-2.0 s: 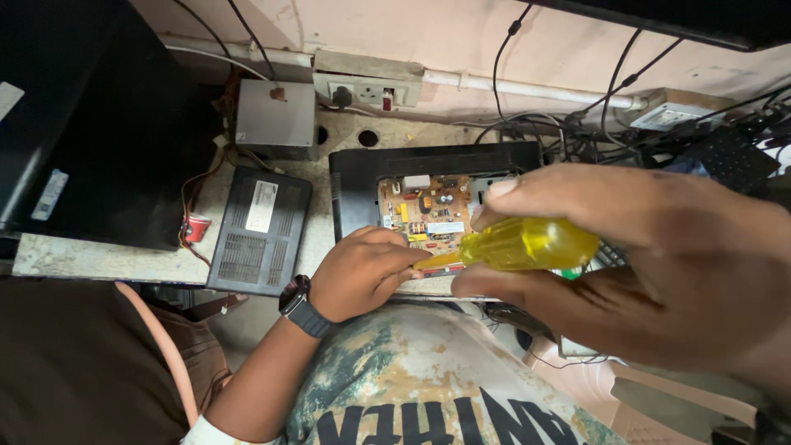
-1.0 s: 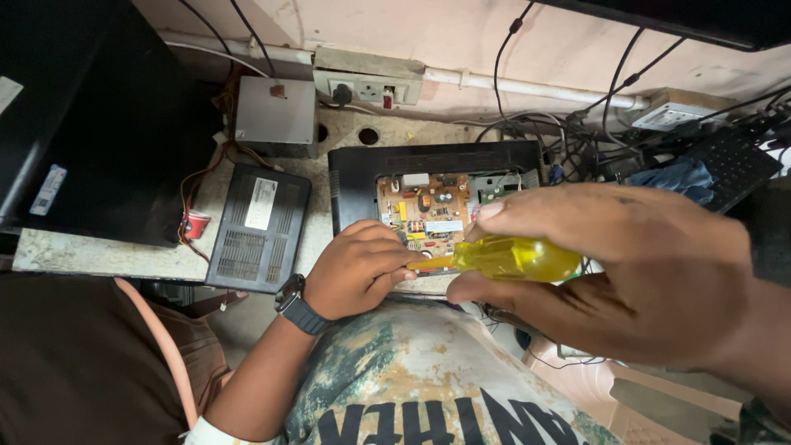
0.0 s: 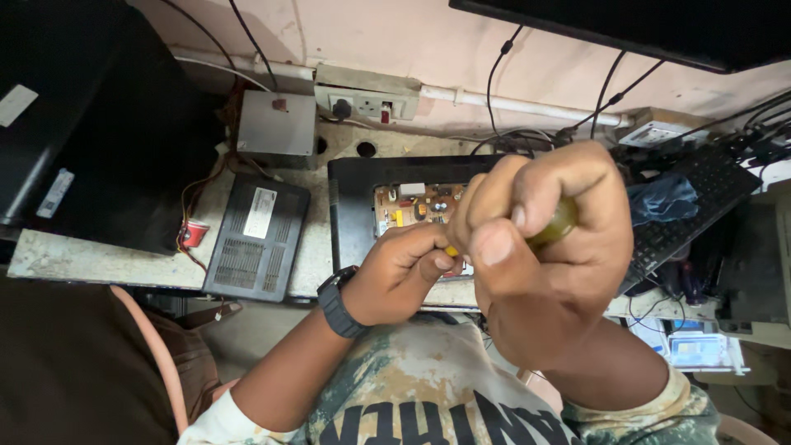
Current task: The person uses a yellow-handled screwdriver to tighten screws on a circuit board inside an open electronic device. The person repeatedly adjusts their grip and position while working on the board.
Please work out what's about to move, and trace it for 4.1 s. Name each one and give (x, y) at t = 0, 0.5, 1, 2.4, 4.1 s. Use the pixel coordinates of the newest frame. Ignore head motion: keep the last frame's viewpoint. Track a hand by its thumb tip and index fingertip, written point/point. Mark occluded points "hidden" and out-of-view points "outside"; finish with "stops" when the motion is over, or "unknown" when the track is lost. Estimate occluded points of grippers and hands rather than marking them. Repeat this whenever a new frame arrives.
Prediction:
yellow-handled screwdriver: (544, 222) (551, 233) hidden (467, 231) (460, 284)
left hand: (447, 259)/(460, 257) (449, 268)/(456, 266) (435, 277)/(451, 279) (431, 262)/(439, 252) (450, 279)/(455, 269)
right hand: (490, 217)/(533, 212) (508, 287)/(533, 267) (543, 255)/(534, 306) (547, 244)/(484, 206) (597, 293)/(595, 309)

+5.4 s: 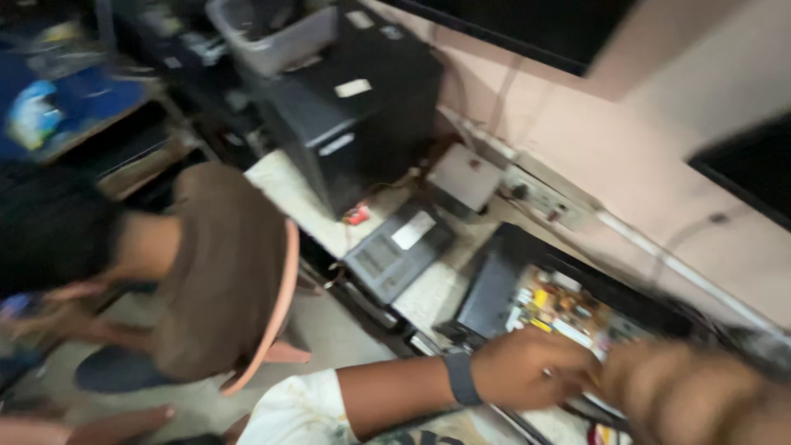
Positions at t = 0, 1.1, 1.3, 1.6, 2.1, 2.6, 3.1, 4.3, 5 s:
yellow-handled screwdriver: hidden (651, 348) (643, 347) (630, 403) (518, 395) (512, 415) (507, 431) (662, 419) (591, 348)
left hand: (584, 384)/(591, 381) (556, 343)/(564, 342) (561, 347)/(565, 335) (556, 368)/(558, 343) (518, 388)/(526, 368) (488, 377)/(495, 362) (480, 382)/(489, 370) (550, 371)/(571, 374) (552, 363)/(560, 359)
right hand: outside/(733, 406) (779, 372)/(665, 308) (663, 349)/(665, 303) (642, 394)/(631, 387) outside/(571, 396) (516, 388)/(508, 369) (563, 387)/(545, 362) outside (606, 349)/(644, 326)

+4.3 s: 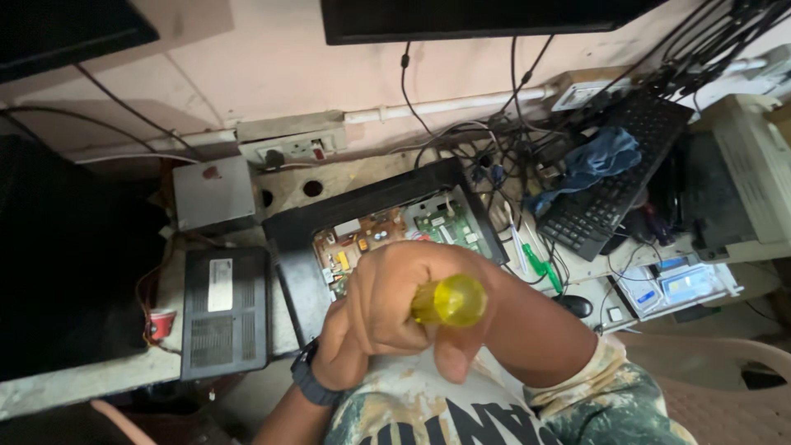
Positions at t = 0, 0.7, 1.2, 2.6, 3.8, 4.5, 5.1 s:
yellow-handled screwdriver: (439, 303) (366, 300) (364, 305) (382, 298) (157, 279) (267, 252) (264, 264)
open black electronic device with circuit boards: (383, 237) (383, 237) (383, 237) (383, 237) (383, 237) (390, 250) (388, 259)
left hand: (380, 323)/(397, 303) (376, 317)/(384, 298) (367, 313)/(378, 294) (362, 325)/(360, 299) (241, 295)/(253, 272) (304, 278)/(299, 266) (301, 277)/(314, 276)
right hand: (462, 391)/(444, 332) (329, 351)/(342, 289) (356, 336)/(322, 300) (341, 345)/(360, 298) (483, 158)/(482, 150) (462, 150)/(432, 158) (468, 162)/(434, 171)

